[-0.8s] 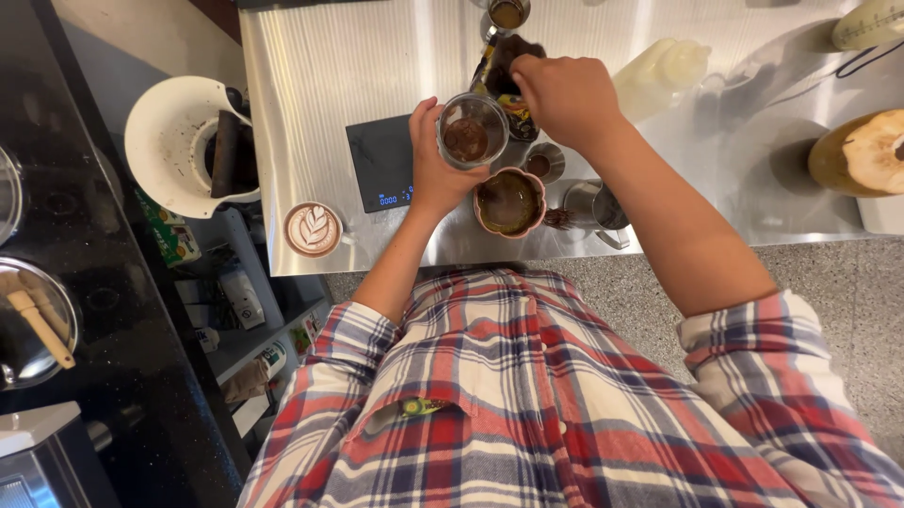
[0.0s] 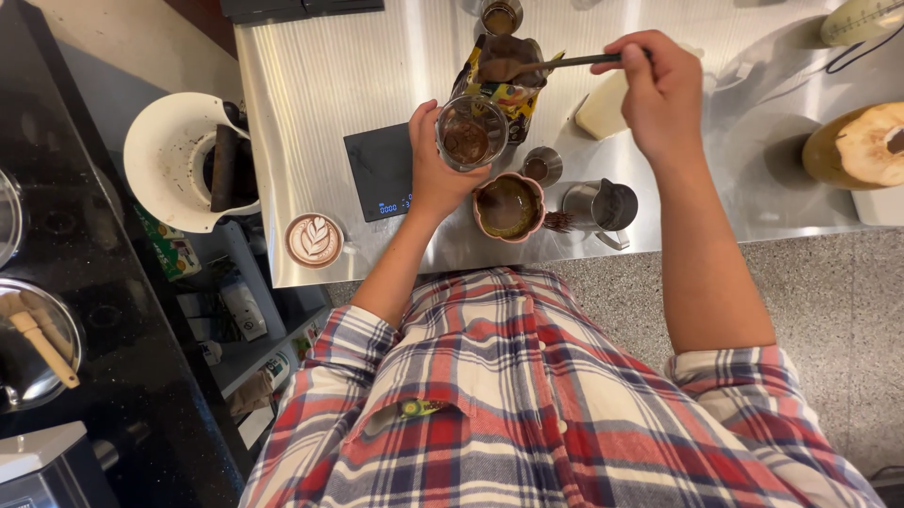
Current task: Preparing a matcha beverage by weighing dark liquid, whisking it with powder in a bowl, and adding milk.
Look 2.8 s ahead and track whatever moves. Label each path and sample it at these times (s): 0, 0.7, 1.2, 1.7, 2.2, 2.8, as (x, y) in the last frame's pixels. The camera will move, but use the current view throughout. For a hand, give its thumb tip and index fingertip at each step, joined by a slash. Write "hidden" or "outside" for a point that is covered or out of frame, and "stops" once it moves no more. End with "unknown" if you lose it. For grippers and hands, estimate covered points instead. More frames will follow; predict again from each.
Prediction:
clear glass cup with brown powder: (470, 133) (475, 124) (474, 123) (477, 125) (477, 135) (590, 169)
long wooden spoon with dark handle: (562, 62) (552, 113) (551, 113) (563, 109) (567, 79) hidden
left hand: (486, 164)/(445, 109) (490, 157)/(448, 101) (489, 158)/(450, 99) (490, 159)/(451, 101) (491, 168)/(454, 110) (600, 215)/(594, 128)
right hand: (625, 47)/(607, 54) (627, 115)/(612, 114) (634, 111)/(617, 112) (653, 97)/(634, 107) (634, 74)/(624, 73) outside

